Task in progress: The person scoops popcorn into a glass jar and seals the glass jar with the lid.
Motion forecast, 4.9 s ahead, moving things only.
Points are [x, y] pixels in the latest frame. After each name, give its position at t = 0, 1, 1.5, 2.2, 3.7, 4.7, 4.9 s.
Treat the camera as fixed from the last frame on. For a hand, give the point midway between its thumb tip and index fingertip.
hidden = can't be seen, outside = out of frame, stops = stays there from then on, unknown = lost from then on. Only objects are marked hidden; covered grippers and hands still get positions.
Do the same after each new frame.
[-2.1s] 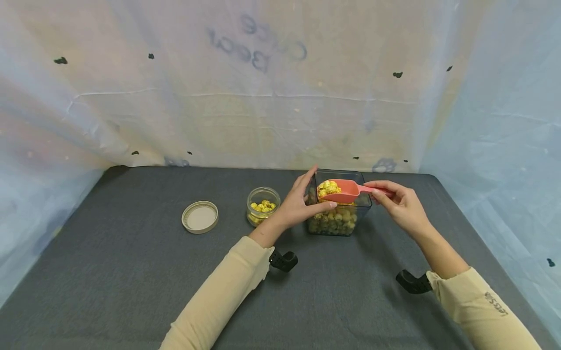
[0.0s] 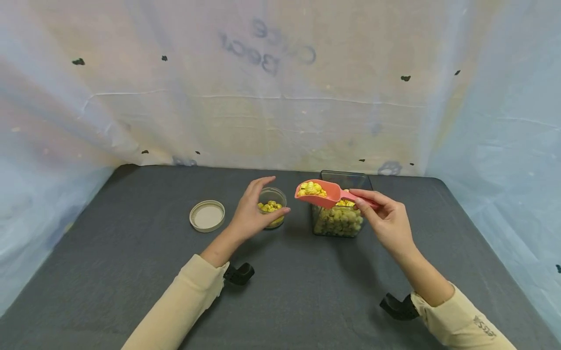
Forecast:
pink plastic scoop: [330, 194] [305, 207] [299, 204] [298, 204] [303, 208] [308, 202] [314, 197]
left hand: [279, 194] [266, 204] stops
right hand: [351, 198] [320, 215] [313, 213] [309, 209] [315, 220] [325, 213] [331, 209]

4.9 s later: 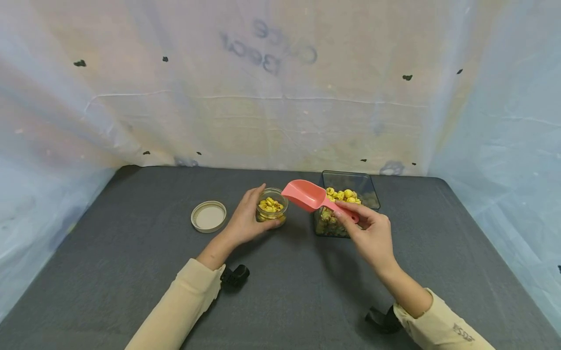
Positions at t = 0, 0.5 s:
pink plastic scoop: [316, 197] [331, 188]
left hand: [269, 203] [279, 194]
right hand: [333, 209] [350, 201]

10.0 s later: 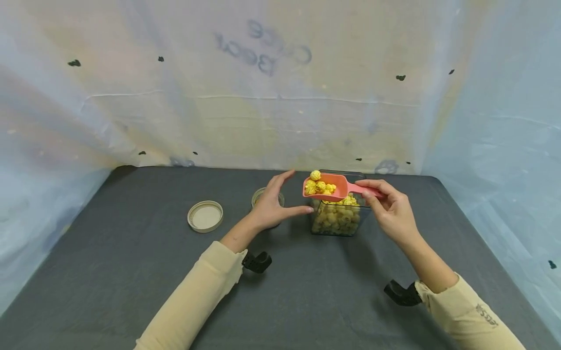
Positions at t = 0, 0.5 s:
pink plastic scoop: [338, 187] [326, 190]
left hand: [299, 188] [286, 191]
right hand: [357, 189] [345, 193]

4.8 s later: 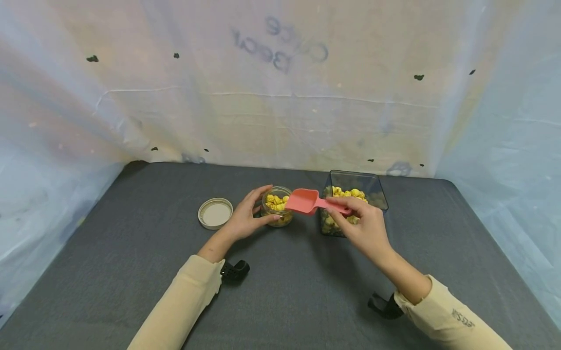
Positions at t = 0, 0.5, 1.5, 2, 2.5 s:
pink plastic scoop: [311, 201] [312, 208] [315, 205] [324, 199] [336, 192]
right hand: [325, 208] [327, 218] [332, 216] [343, 210] [356, 204]

